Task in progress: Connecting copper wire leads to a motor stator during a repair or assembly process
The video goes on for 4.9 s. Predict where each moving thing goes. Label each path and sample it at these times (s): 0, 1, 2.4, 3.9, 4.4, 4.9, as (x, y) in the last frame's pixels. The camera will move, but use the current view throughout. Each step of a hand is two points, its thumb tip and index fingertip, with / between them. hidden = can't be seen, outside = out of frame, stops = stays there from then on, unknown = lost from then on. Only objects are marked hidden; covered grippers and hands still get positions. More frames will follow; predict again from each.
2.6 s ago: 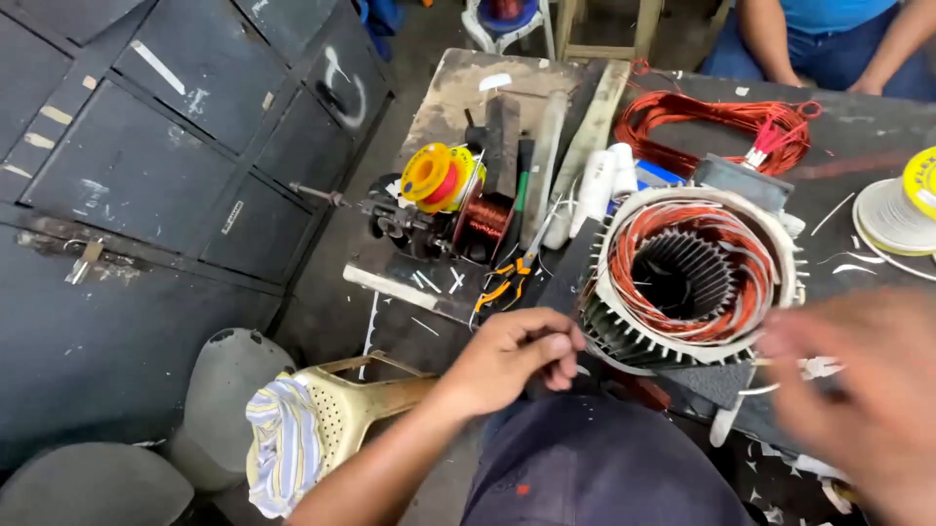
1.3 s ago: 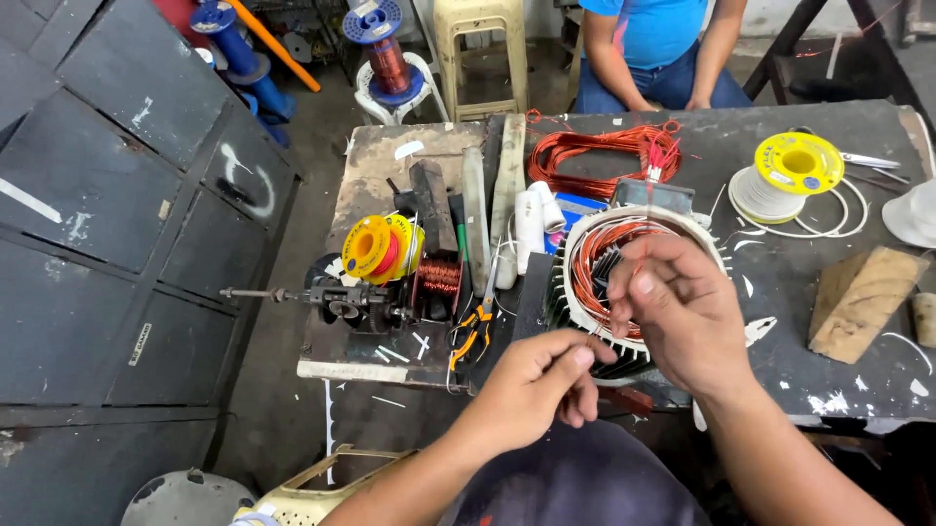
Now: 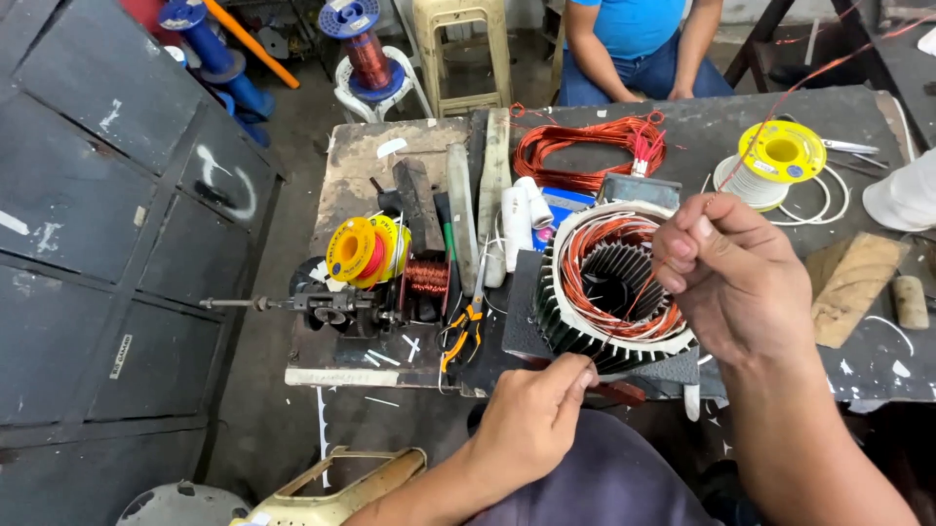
thin copper wire strands: (693, 234) (669, 262) (667, 254) (632, 279) (667, 315) (708, 302)
left hand: (580, 378)/(590, 378) (578, 328)/(590, 350) (585, 360)/(594, 360) (568, 379)/(574, 393) (586, 351)/(610, 337) (547, 407)/(553, 399)
right hand: (690, 224)/(685, 225) (679, 238)/(669, 240) (675, 236)/(669, 230) (637, 256)/(647, 257) (665, 292)/(683, 299) (759, 302)/(774, 293)

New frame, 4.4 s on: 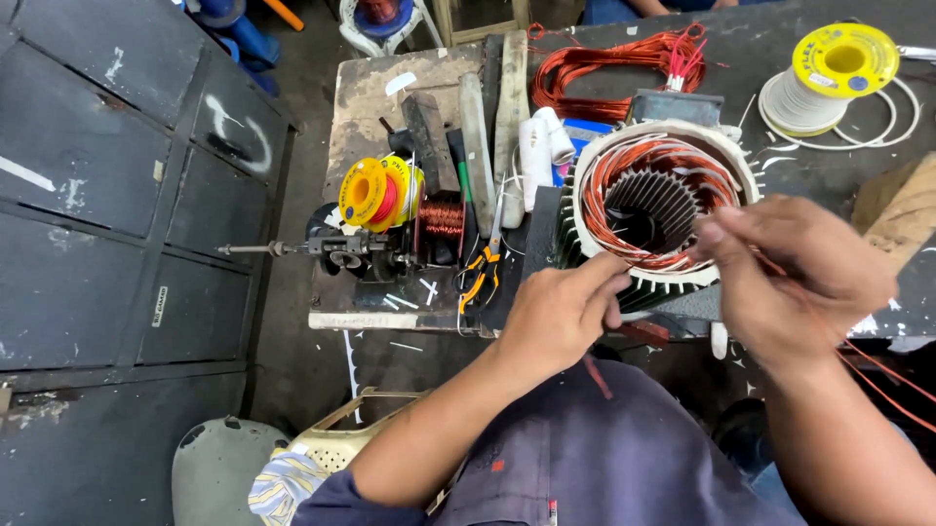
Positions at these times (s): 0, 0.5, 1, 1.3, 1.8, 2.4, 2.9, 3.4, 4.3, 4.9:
thin copper wire strands: (702, 241) (749, 226) (710, 211) (636, 248) (672, 236) outside outside outside outside outside
left hand: (610, 284)/(636, 268) (567, 342)/(574, 335) (571, 387)/(570, 374) (598, 296)/(608, 273) (589, 283)/(615, 280) (720, 215)/(711, 244) outside outside outside outside
right hand: (701, 216)/(722, 221) (811, 222)/(831, 210) (743, 204)/(757, 206) (646, 237)/(655, 236) (683, 242)/(694, 236) outside outside outside outside outside

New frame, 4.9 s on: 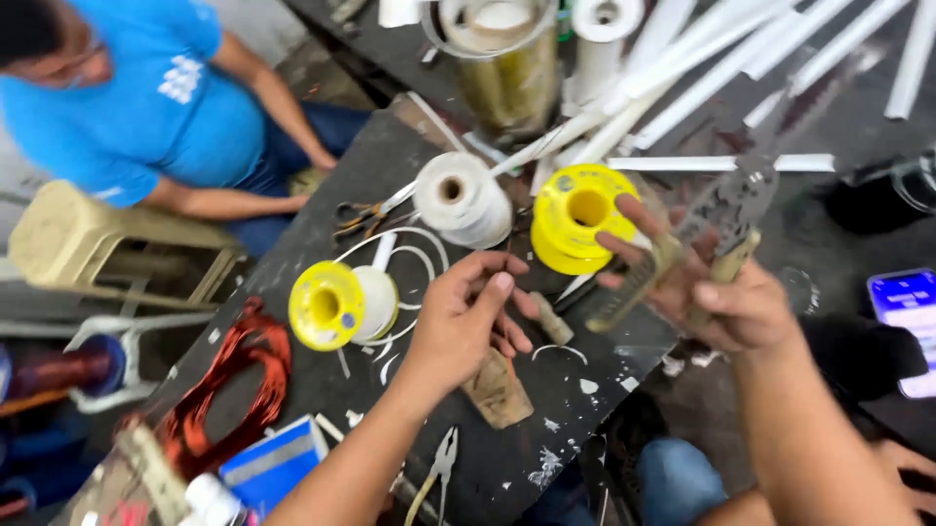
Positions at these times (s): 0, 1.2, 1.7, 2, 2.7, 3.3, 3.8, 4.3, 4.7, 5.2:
thin copper wire strands: (505, 292) outside outside outside outside outside outside outside outside outside
metal snips with olive handles: (724, 212) (442, 353) (424, 373) (455, 357) (457, 381) (469, 375) (499, 374) (470, 464) stops
left hand: (507, 275)/(523, 273) (341, 412)/(361, 392) (336, 418)/(360, 401) (369, 422)/(389, 401) (384, 431)/(399, 416) (388, 462)/(404, 456) outside outside outside outside
right hand: (692, 303)/(669, 217) (471, 398)/(467, 371) (439, 411)/(440, 382) (460, 399)/(466, 380) (456, 425)/(477, 419) (457, 399)/(460, 381) (477, 365)/(470, 326) outside outside outside

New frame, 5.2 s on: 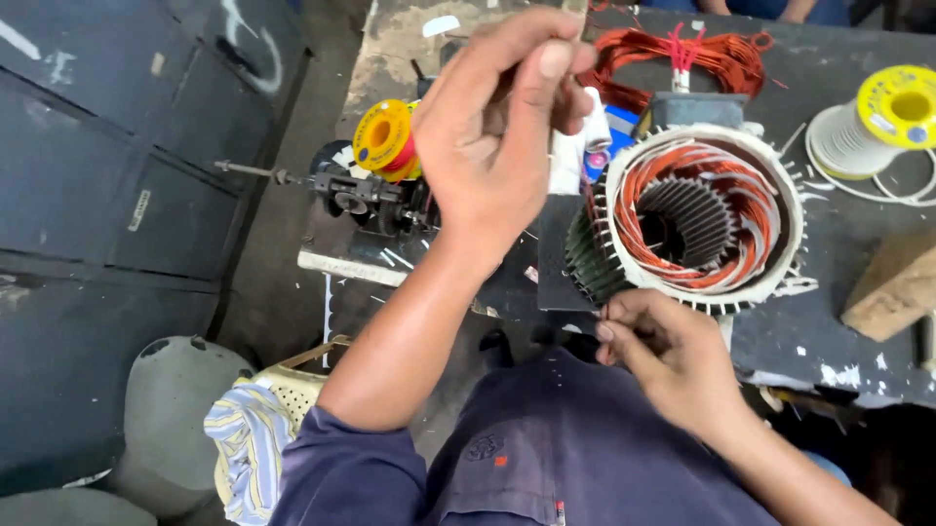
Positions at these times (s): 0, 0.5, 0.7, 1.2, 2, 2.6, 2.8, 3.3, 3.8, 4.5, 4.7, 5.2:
thin copper wire strands: (588, 197) (575, 221) (564, 193) (532, 206) (471, 231) (538, 331) (543, 348) (552, 391) (601, 403) (548, 299) (558, 304) (565, 312)
left hand: (549, 53)/(567, 33) (573, 185)/(564, 147) (635, 273)/(633, 255) (556, 227)/(575, 220) (457, 189)/(489, 200) (544, 319)/(571, 354) (551, 351)/(574, 389) (537, 415)/(549, 444) (579, 420)/(603, 440) (534, 321)/(542, 342) (549, 320)/(549, 335) (555, 352)/(571, 354)
right hand: (604, 330)/(612, 326) (618, 324)/(625, 323) (618, 301)/(638, 312) (598, 306)/(612, 322) (565, 374)/(564, 359) (584, 306)/(559, 286) (585, 345)/(565, 320) (637, 346)/(615, 329) (689, 367)/(629, 367) (626, 259)/(616, 240) (612, 231)/(622, 214) (616, 188)/(640, 187)

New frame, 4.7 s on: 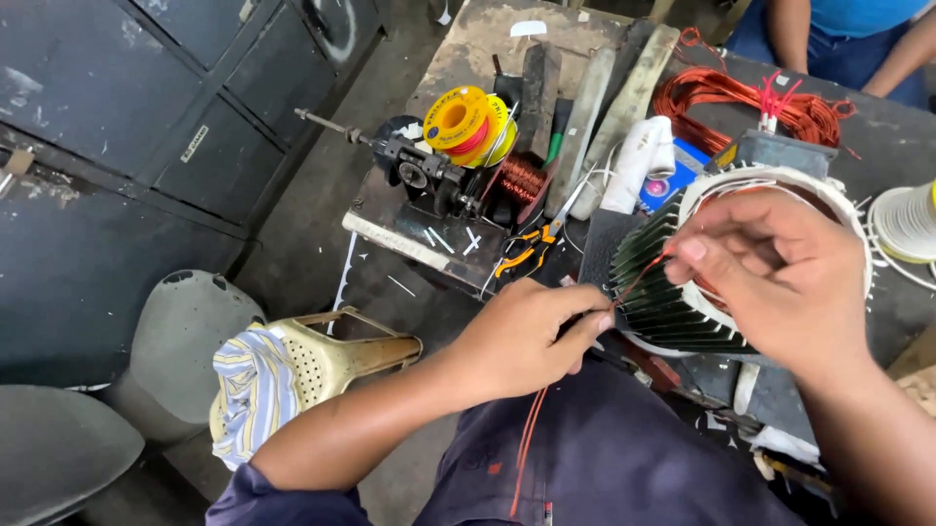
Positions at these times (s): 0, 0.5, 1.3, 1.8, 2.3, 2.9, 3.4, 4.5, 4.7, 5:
thin copper wire strands: (614, 304) (618, 314) (617, 290) (587, 296) (565, 310) (569, 322) (579, 318) (584, 307) (584, 293) (571, 292)
left hand: (603, 317)/(598, 332) (593, 354)/(607, 360) (589, 329)/(598, 340) (581, 320)/(591, 328) (571, 323)/(575, 326) (559, 360)/(564, 373) (567, 368)/(579, 368) (587, 300)/(585, 294) (581, 295)/(578, 301) (567, 286)/(565, 297)
right hand: (684, 245)/(697, 231) (704, 202)/(730, 204) (705, 171)/(697, 187) (675, 197)/(684, 172) (570, 307)/(559, 300) (586, 257)/(579, 256) (598, 237)/(587, 234) (602, 274)/(602, 277) (604, 278)/(612, 281) (607, 278)/(598, 282)

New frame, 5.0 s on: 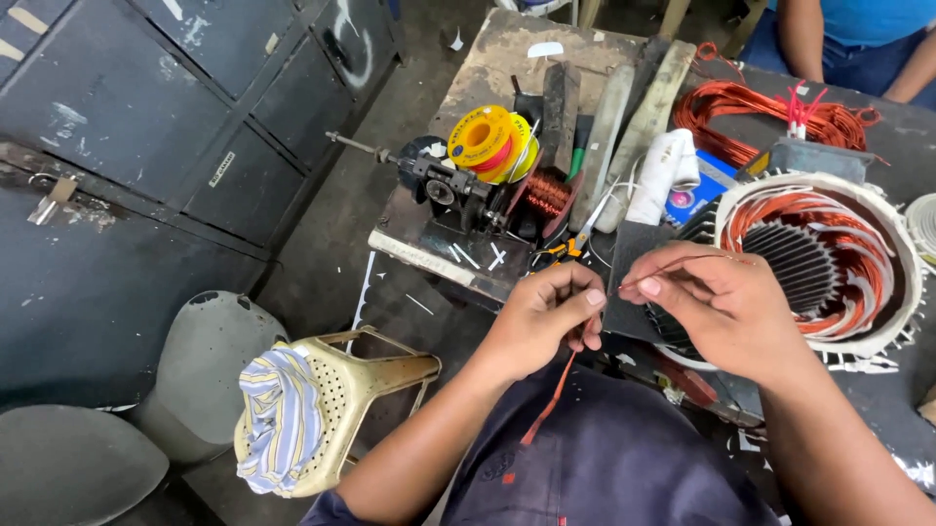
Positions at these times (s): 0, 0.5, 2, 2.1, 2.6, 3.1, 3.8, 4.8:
thin copper wire strands: (604, 300) (614, 309) (619, 313) (622, 309) (608, 308) (580, 312) (592, 327) (616, 285)
left hand: (600, 293)/(598, 305) (603, 306)/(603, 306) (611, 297)/(614, 290) (601, 290)/(604, 288) (603, 296)/(602, 295) (585, 310)/(583, 326) (580, 337)/(591, 347) (616, 288)/(623, 293)
right hand: (641, 284)/(632, 289) (630, 290)/(630, 290) (640, 286)/(644, 290) (643, 286)/(649, 292) (615, 289)/(609, 287) (598, 308)/(590, 305) (607, 283)/(606, 293) (658, 257)/(662, 258)

